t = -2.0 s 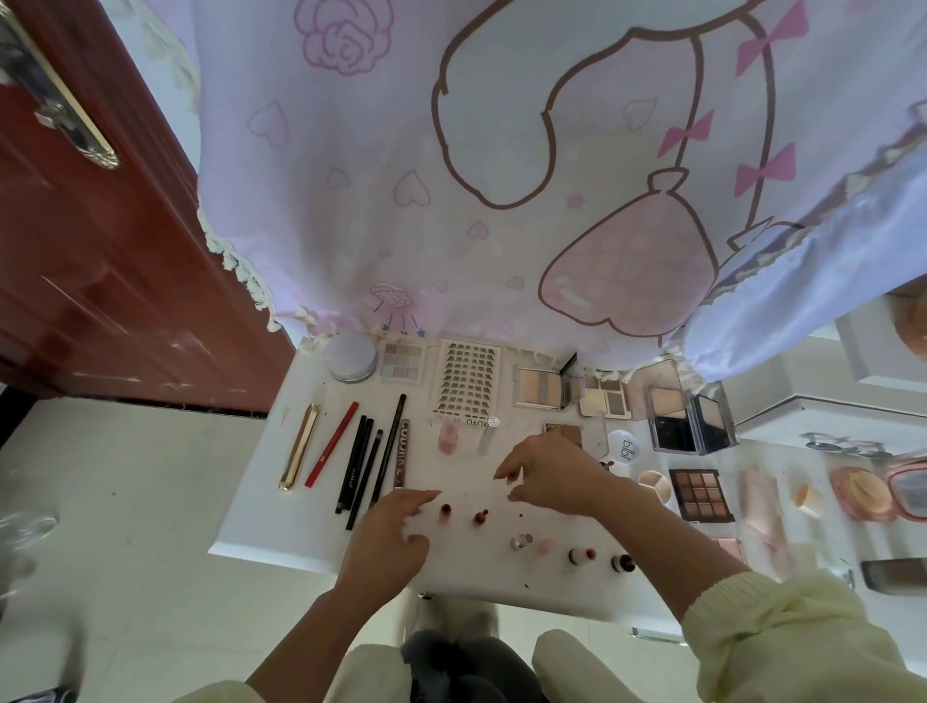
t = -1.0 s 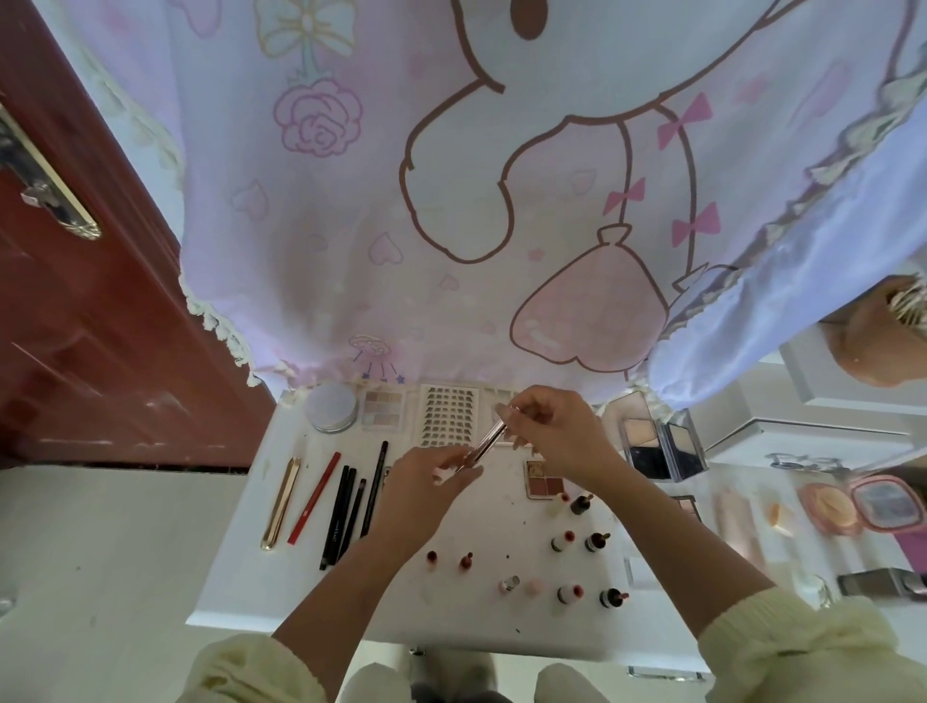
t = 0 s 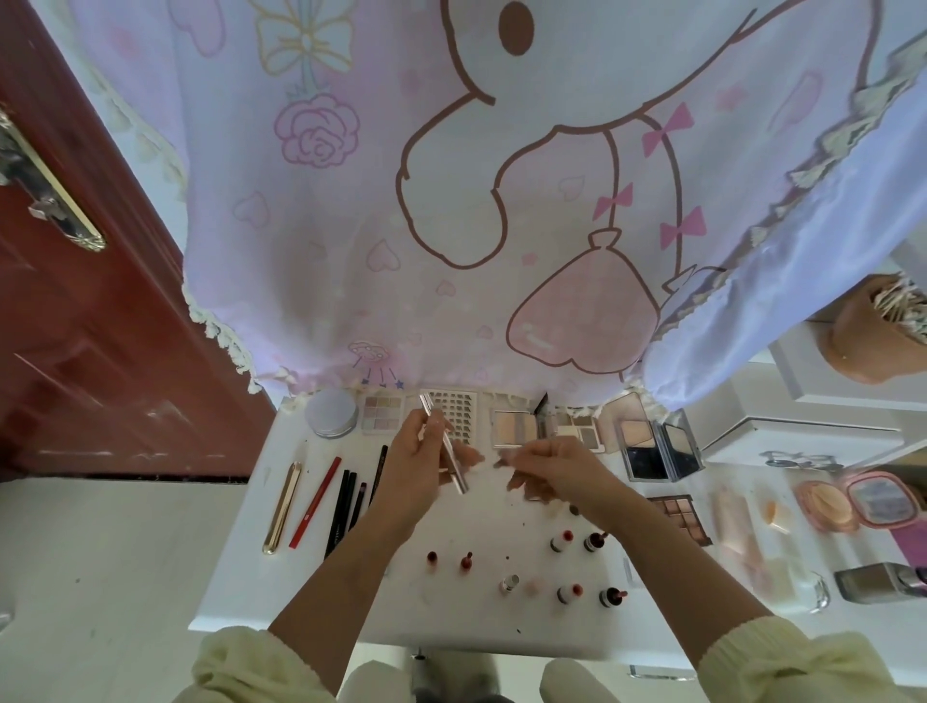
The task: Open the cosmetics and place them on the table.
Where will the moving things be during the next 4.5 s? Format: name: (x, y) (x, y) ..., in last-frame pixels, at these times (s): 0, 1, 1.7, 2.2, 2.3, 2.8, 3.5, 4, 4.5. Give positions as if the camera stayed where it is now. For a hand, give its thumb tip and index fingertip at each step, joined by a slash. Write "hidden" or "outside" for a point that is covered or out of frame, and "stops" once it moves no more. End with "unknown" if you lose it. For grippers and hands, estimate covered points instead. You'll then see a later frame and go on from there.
silver mascara tube: (450, 461) (488, 453) (489, 461) (487, 472) (486, 471) (493, 470) (480, 462) (476, 462) (461, 451)
mascara wand with silver cap: (427, 406) (509, 443) (509, 455) (510, 467) (510, 465) (528, 465) (529, 449) (535, 446) (541, 446)
left hand: (439, 411)/(457, 427) (484, 445)/(480, 477) (487, 457)/(483, 483) (486, 470)/(482, 490) (488, 469)/(482, 486) (497, 468)/(482, 476) (483, 456)/(471, 468) (480, 454)/(470, 459) (465, 453)/(463, 449)
right hand: (503, 454)/(497, 468) (491, 421)/(506, 445) (502, 440)/(509, 450) (505, 455)/(510, 465) (508, 454)/(506, 454) (530, 469)/(520, 459) (552, 442)/(542, 438) (554, 438)/(544, 435) (557, 444)/(555, 440)

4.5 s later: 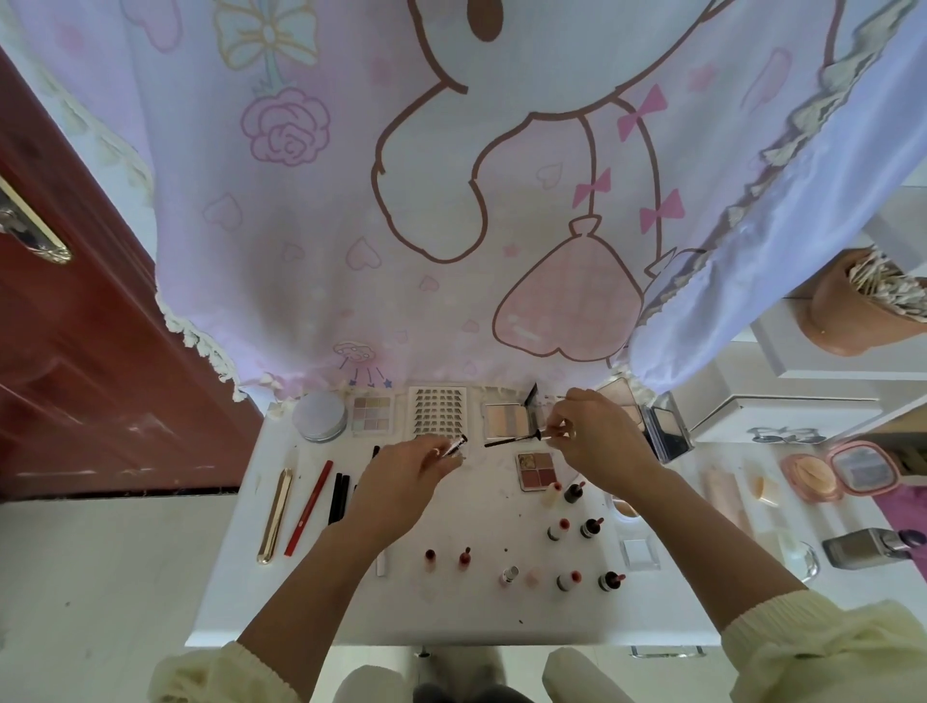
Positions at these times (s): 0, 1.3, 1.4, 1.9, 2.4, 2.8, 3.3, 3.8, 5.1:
silver mascara tube: (453, 446) (476, 474) (478, 477) (474, 480) (472, 477) (471, 477) hidden hidden hidden
mascara wand with silver cap: (533, 436) (503, 482) (504, 483) (507, 486) (505, 488) (505, 487) (504, 480) (503, 472) hidden
pink lip gloss applicator cap: hidden hidden hidden hidden hidden hidden hidden (427, 473) (447, 474)
left hand: (458, 448)/(455, 445) (483, 468)/(481, 459) (482, 470)/(478, 463) (468, 470)/(478, 467) (467, 466)/(477, 462) (464, 471)/(476, 458) (418, 472)/(414, 448) (431, 475)/(425, 471) (425, 490)/(425, 473)
right hand: (549, 433)/(547, 429) (496, 492)/(497, 485) (496, 492)/(496, 486) (501, 492)/(500, 490) (498, 490)/(501, 489) (503, 496)/(504, 477) (469, 445)/(467, 440) (428, 463)/(434, 475) (443, 447)/(457, 476)

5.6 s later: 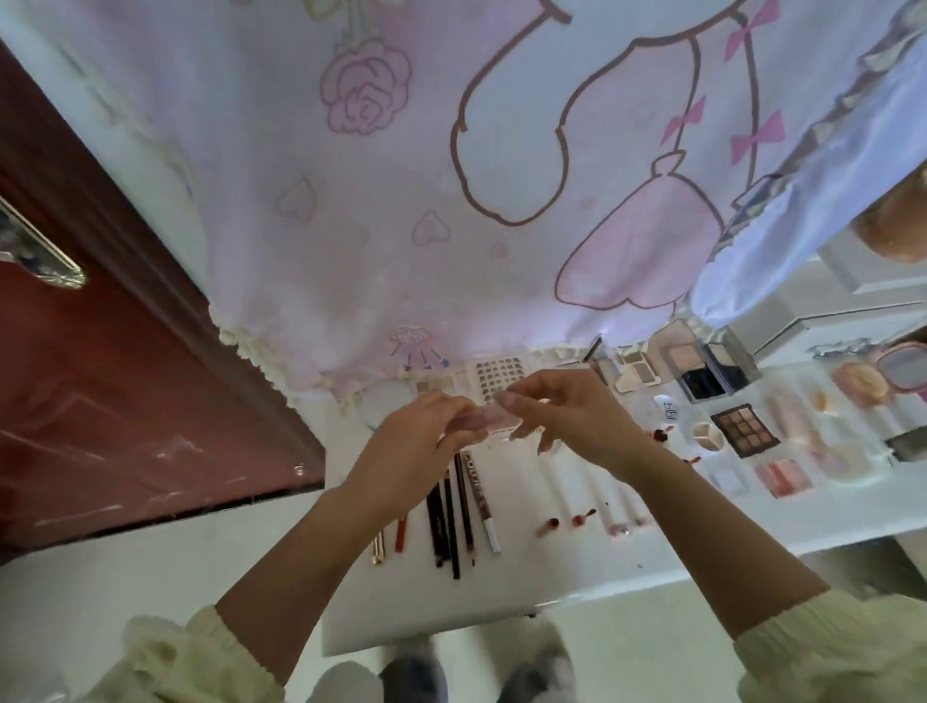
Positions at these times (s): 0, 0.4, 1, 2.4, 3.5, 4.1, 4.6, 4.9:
pink lip gloss bottle: (472, 419) (465, 431) (495, 430) (535, 475) (546, 478) (535, 460) (514, 461) (521, 427)
pink lip gloss applicator cap: (501, 416) (493, 431) (521, 430) (563, 479) (576, 472) (577, 445) (612, 434) (613, 427)
left hand: (479, 426)/(481, 409) (470, 435)/(473, 420) (498, 434)/(500, 411) (534, 476)/(538, 453) (557, 479)/(554, 496) (535, 452)/(562, 491) (511, 452)/(535, 480) (527, 442)/(532, 439)
right hand: (499, 397)/(502, 407) (493, 412)/(497, 423) (522, 412)/(524, 428) (555, 478)/(554, 459) (572, 486)/(574, 468) (572, 445)/(583, 438) (613, 425)/(621, 428) (590, 438)/(611, 420)

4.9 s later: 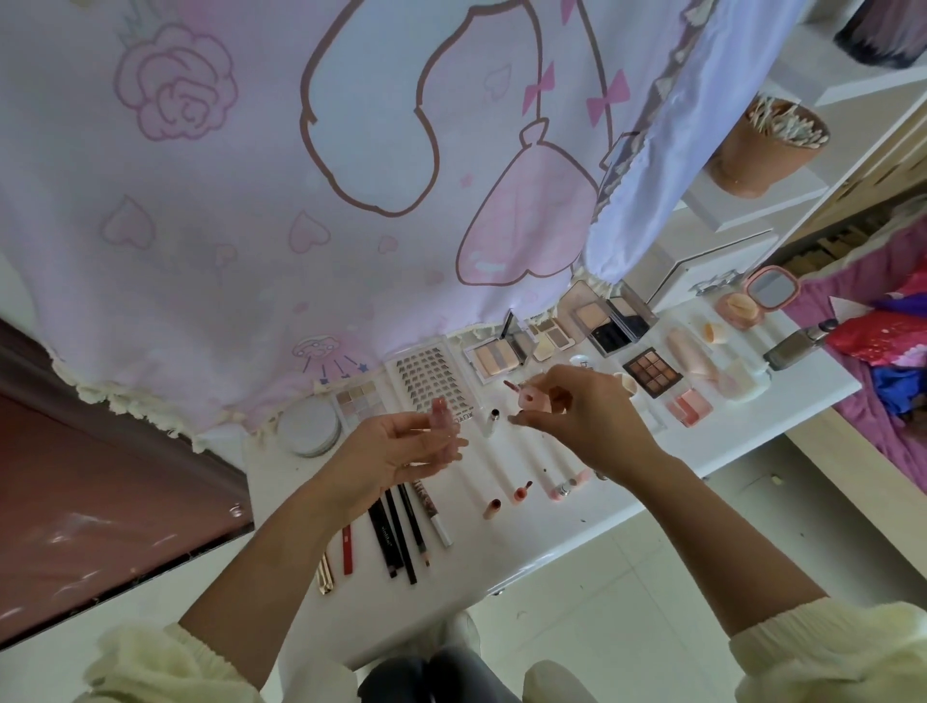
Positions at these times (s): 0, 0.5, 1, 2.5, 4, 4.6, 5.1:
pink lip gloss bottle: (442, 422) (449, 448) (453, 455) stops
pink lip gloss applicator cap: (532, 399) (501, 442) (487, 461) stops
slim brown lettered lip gloss tube: (423, 497) (423, 497) (423, 497) (423, 497) (391, 477) (373, 465) (383, 464)
lip gloss applicator with white cap: (440, 532) (440, 532) (440, 532) (440, 532) (439, 487) (414, 459) (421, 456)
left hand: (451, 434)/(458, 428) (460, 444)/(455, 448) (461, 451)/(454, 449) (394, 462)/(394, 439) (400, 483)/(404, 468) (380, 459)/(373, 468) (387, 460)/(377, 470)
right hand: (512, 415)/(530, 393) (493, 453)/(491, 436) (485, 468)/(475, 445) (472, 435)/(458, 418) (425, 478)/(438, 495) (410, 443)/(423, 462) (410, 446)/(421, 446)

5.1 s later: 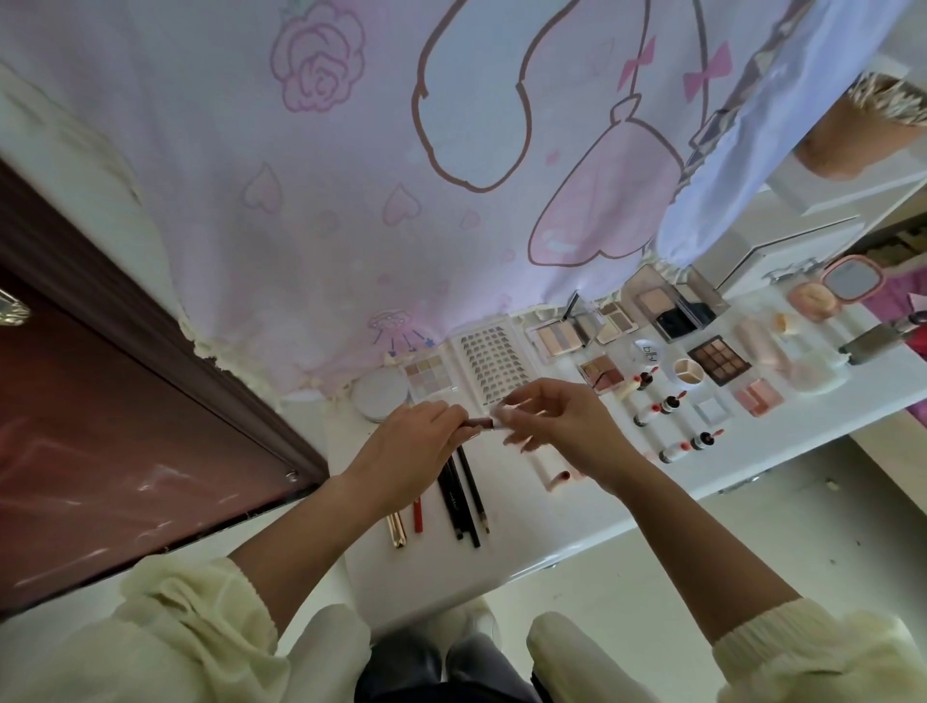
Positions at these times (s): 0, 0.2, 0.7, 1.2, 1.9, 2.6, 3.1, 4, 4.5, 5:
slim brown lettered lip gloss tube: (477, 423) (481, 422) (487, 424) (490, 433) (482, 452) (509, 489) (516, 497) stops
lip gloss applicator with white cap: (503, 422) (513, 422) (530, 405) (531, 408) (504, 394) (489, 422) (493, 434) (491, 442) stops
long black sharpened makeup pencil: (471, 483) (471, 483) (471, 483) (471, 483) (471, 483) (471, 483) (471, 483) (471, 483) (464, 456) (463, 431)
left hand: (472, 424)/(458, 434) (480, 423)/(465, 432) (480, 423)/(487, 435) (485, 431)/(492, 444) (495, 440)/(504, 450) (510, 459)/(503, 470) (517, 472)/(507, 487) (494, 470)/(482, 484) (474, 466)/(464, 471) (478, 456)/(477, 470)
right hand: (497, 411)/(503, 412) (514, 408)/(520, 414) (527, 382)/(527, 393) (525, 390)/(529, 394) (500, 376)/(505, 375) (476, 407)/(480, 402) (464, 419)/(481, 410) (476, 412)/(485, 410) (456, 420)/(457, 420) (448, 384)/(460, 390)

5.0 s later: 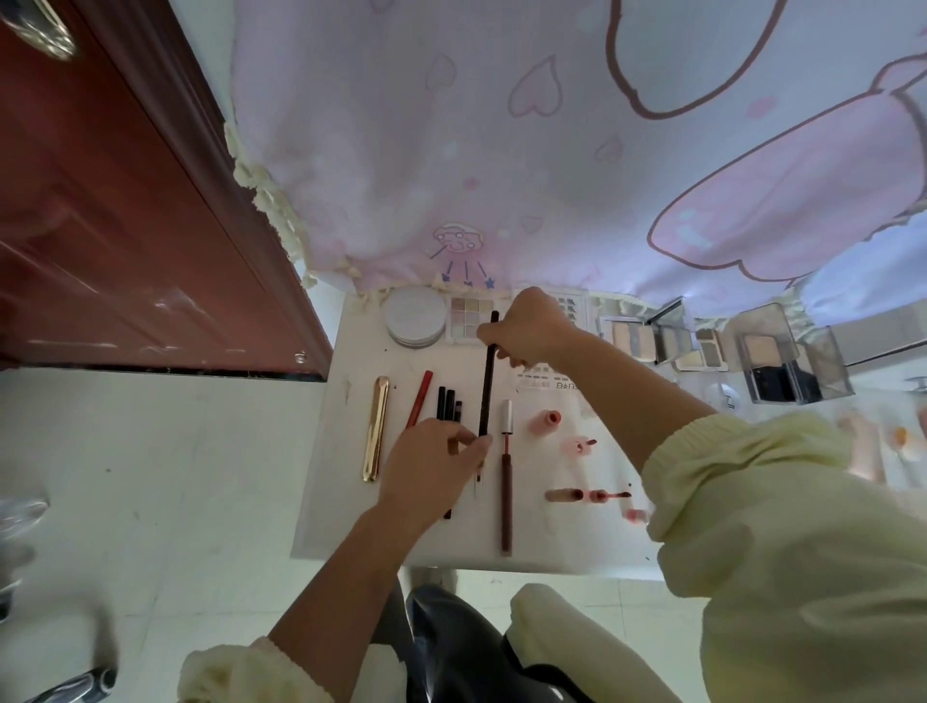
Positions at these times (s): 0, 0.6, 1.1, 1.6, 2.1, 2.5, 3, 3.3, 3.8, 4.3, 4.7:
long black sharpened makeup pencil: (487, 394) (495, 392) (538, 433) (606, 430) (506, 445) (497, 446) (493, 445) (493, 448) (488, 436) stops
slim black eyeliner with silver band: (458, 413) (458, 413) (458, 413) (458, 413) (458, 413) (458, 413) (458, 413) (458, 413) (455, 446) (452, 436) (456, 428)
left hand: (490, 428)/(481, 441) (424, 366)/(435, 372) (462, 328)/(478, 337) (478, 323)/(482, 334) (489, 433)/(485, 431) (472, 444)/(468, 462) (488, 459)/(480, 426) (475, 444)/(472, 423) (445, 436)/(453, 425) (469, 403)/(472, 417) (456, 374)/(471, 381)
right hand: (492, 336)/(502, 348) (551, 385)/(546, 399) (512, 430)/(527, 460) (573, 427)/(594, 472) (498, 477)/(505, 482) (499, 471)/(501, 481) (495, 466)/(494, 474) (493, 463)/(492, 462) (450, 474)/(461, 484) (446, 476)/(451, 486) (452, 458)/(450, 475)

